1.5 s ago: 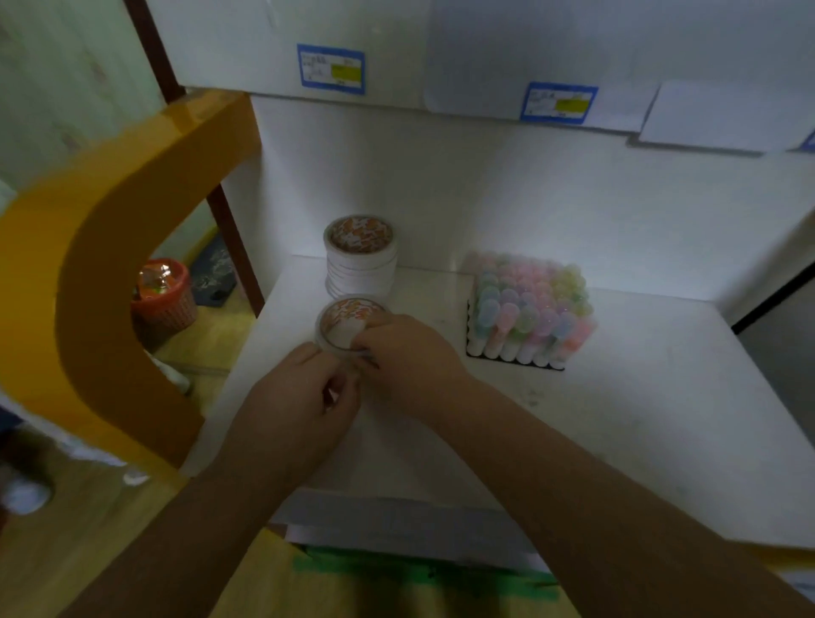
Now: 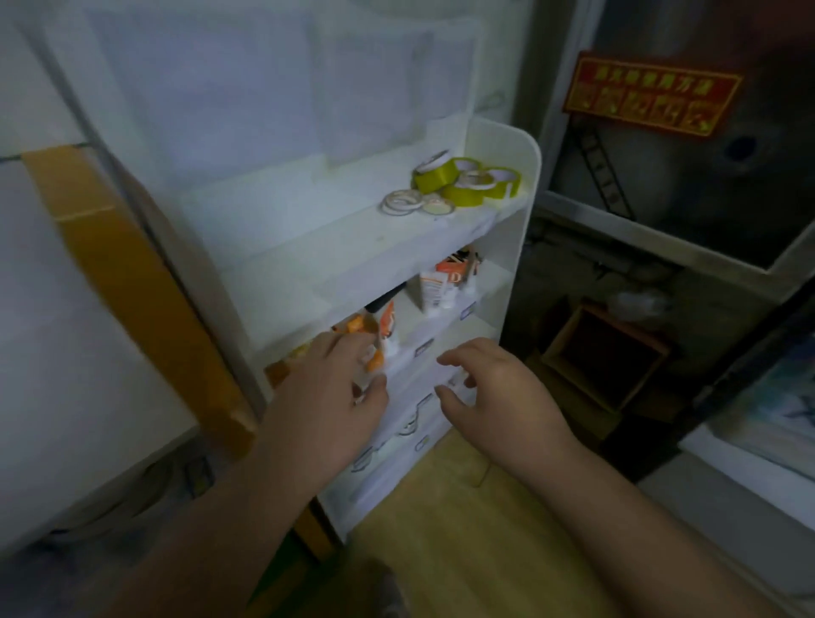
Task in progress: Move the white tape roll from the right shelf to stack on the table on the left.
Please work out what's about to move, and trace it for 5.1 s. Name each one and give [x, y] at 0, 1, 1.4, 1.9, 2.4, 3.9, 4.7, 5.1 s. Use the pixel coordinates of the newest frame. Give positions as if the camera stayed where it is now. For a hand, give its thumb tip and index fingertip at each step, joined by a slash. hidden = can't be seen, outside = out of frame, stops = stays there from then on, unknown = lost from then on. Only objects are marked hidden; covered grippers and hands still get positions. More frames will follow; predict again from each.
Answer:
white tape roll: [437, 204] [437, 204] [436, 200] [463, 181] [474, 173] [260, 374] outside outside
white tape roll: [406, 199] [406, 199] [406, 199] [405, 198] [400, 192] [187, 451] outside outside
left hand: [383, 373]/[379, 334] [420, 206]/[409, 190] [415, 203]/[401, 191] [422, 200]/[412, 200] [416, 191]/[413, 199] [216, 471]/[207, 489] outside outside
right hand: [435, 385]/[432, 355] [450, 208]/[449, 204] [436, 212]/[442, 220] [459, 194]/[463, 205] [470, 191]/[474, 198] [283, 405]/[289, 406] outside outside

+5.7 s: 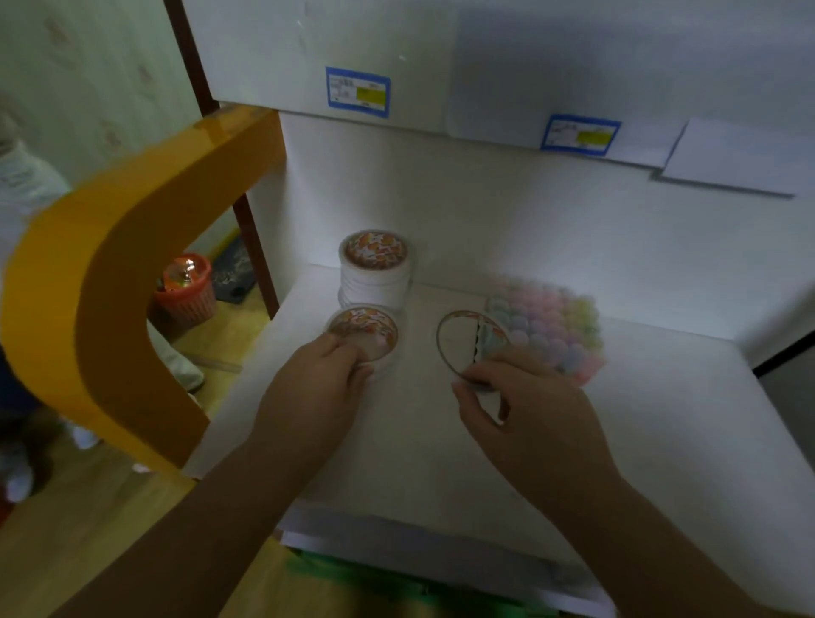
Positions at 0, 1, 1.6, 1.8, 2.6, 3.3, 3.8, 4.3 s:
white tape roll: [474, 347] [362, 324] stops
left hand: [364, 365]/[357, 372] [325, 388]/[311, 359] [336, 388]/[323, 358] [339, 388]/[326, 356] [675, 521]/[676, 452] outside outside outside
right hand: [460, 384]/[462, 386] [351, 355]/[358, 362] [355, 356]/[358, 359] [353, 358]/[355, 356] [783, 568]/[792, 517] unknown

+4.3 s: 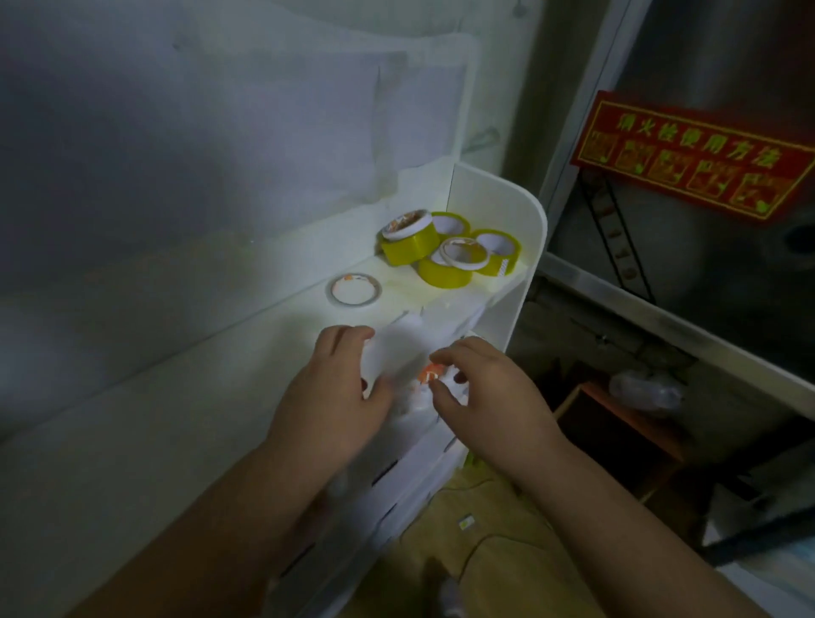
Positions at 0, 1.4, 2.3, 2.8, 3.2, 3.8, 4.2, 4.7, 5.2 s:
white tape roll: [354, 289] [370, 258] [343, 253] [253, 348] [75, 586] hidden hidden hidden hidden
white tape roll: [406, 223] [400, 226] [384, 216] [311, 292] [175, 427] hidden hidden hidden hidden
left hand: [389, 369]/[375, 326] [383, 269]/[383, 275] [358, 267]/[359, 271] [280, 359]/[273, 374] outside unknown
right hand: [431, 381]/[425, 360] [410, 223]/[403, 216] [395, 228]/[395, 228] [326, 317]/[334, 314] [196, 489]/[205, 478] unknown

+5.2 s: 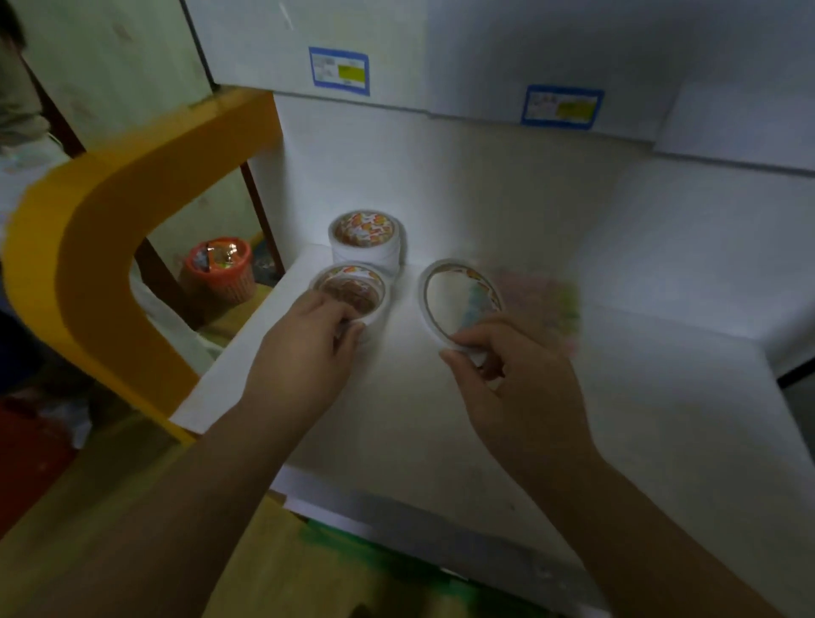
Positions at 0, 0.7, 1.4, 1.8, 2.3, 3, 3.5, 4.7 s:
white tape roll: [461, 305] [418, 296] [341, 288] stops
left hand: [356, 326]/[353, 324] [349, 324]/[348, 326] [316, 342]/[302, 325] [323, 348]/[313, 330] [345, 337]/[340, 319] [802, 589]/outside unknown
right hand: [450, 350]/[460, 344] [401, 333]/[409, 327] [330, 324]/[333, 321] [331, 324]/[335, 323] [366, 330]/[372, 294] outside unknown

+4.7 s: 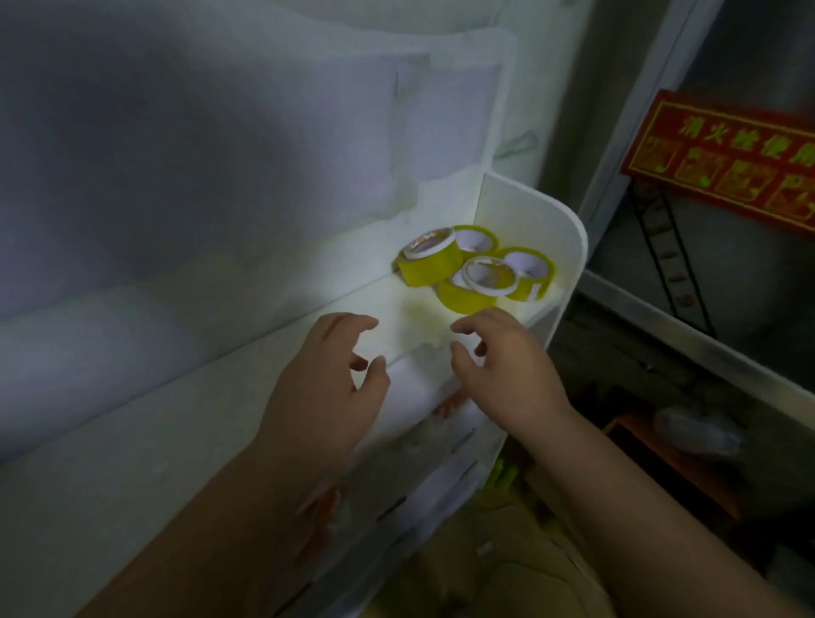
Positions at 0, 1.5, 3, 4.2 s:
white tape roll: [489, 275] [512, 261] hidden hidden
left hand: [380, 357]/[380, 319] [446, 238]/[442, 238] unknown
right hand: [453, 346]/[451, 330] [512, 285]/[508, 279] unknown

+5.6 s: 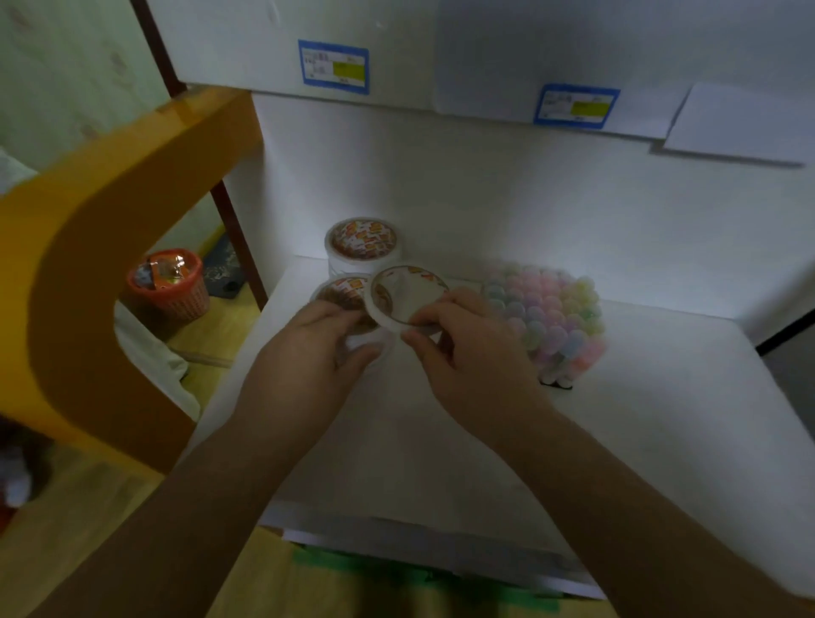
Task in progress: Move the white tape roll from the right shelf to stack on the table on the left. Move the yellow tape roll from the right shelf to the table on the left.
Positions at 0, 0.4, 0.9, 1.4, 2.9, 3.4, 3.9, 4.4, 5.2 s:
white tape roll: [409, 298] [350, 303] [347, 298] [355, 300] hidden hidden hidden hidden hidden
left hand: [375, 345]/[369, 316] [340, 349]/[304, 314] [348, 346]/[315, 317] [379, 342]/[359, 303] outside outside outside outside outside
right hand: [410, 329]/[414, 325] [350, 333]/[354, 332] [345, 331]/[347, 325] [407, 338]/[409, 293] outside outside outside outside outside

